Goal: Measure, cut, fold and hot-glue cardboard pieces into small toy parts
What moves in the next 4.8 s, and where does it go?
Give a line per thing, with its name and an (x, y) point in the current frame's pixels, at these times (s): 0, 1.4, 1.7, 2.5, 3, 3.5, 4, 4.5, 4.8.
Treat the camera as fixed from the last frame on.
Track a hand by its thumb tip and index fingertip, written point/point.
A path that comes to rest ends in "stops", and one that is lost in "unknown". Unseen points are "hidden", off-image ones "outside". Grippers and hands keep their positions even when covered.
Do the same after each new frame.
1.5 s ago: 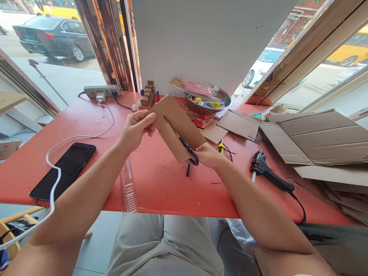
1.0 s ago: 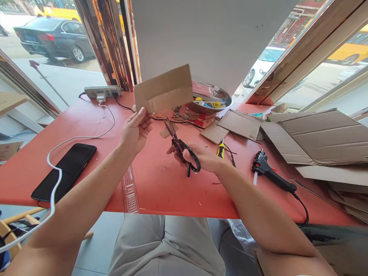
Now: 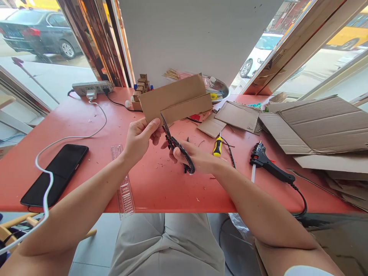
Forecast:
black-handled scissors: (175, 144) (176, 145) (176, 144) (230, 113) (216, 131) (180, 146) (173, 148) (176, 144) (175, 144)
brown cardboard piece with L-shaped cut: (174, 100) (180, 100) (181, 99) (177, 107) (167, 106) (153, 121) (159, 130) (166, 128) (164, 128)
left hand: (167, 117)/(158, 132) (174, 122)/(163, 138) (175, 123)/(163, 139) (167, 122)/(156, 134) (155, 110)/(148, 125) (151, 107)/(144, 112) (158, 111)/(147, 122) (161, 112)/(150, 122) (158, 110)/(150, 121)
right hand: (169, 147)/(165, 153) (160, 143)/(171, 152) (158, 143)/(170, 152) (201, 107)/(207, 114) (182, 130)/(194, 133) (159, 149)/(177, 155) (158, 149)/(171, 160) (154, 151)/(173, 155) (155, 153)/(173, 157)

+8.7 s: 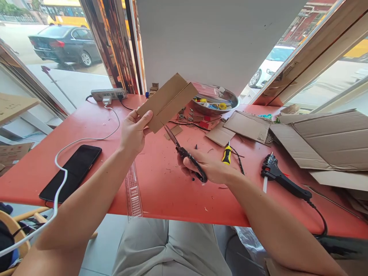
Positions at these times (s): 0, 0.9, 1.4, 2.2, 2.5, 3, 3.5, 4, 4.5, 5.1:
black-handled scissors: (185, 154) (185, 152) (186, 151) (184, 151) (184, 150) (181, 152) (181, 151) (186, 155) (210, 128) (190, 147)
brown cardboard piece with L-shaped cut: (164, 100) (170, 104) (172, 105) (176, 108) (177, 108) (179, 104) (177, 103) (166, 98) (148, 122) (144, 128)
rectangular cardboard strip: hidden hidden hidden hidden hidden hidden hidden (189, 138) (189, 138) (180, 144)
left hand: (155, 110)/(147, 110) (161, 114)/(151, 114) (163, 115)/(151, 116) (166, 117)/(153, 118) (167, 117)/(155, 119) (166, 116)/(156, 117) (164, 115)/(155, 115) (157, 110)/(149, 112) (140, 119)/(135, 112) (171, 144)/(174, 141)
right hand: (174, 157)/(184, 165) (175, 152)/(183, 164) (181, 151)/(188, 162) (170, 154)/(183, 158) (169, 151)/(183, 160) (173, 153)/(181, 162) (173, 151)/(180, 161) (172, 161)/(187, 161) (185, 133)/(200, 138) (176, 156)/(190, 153)

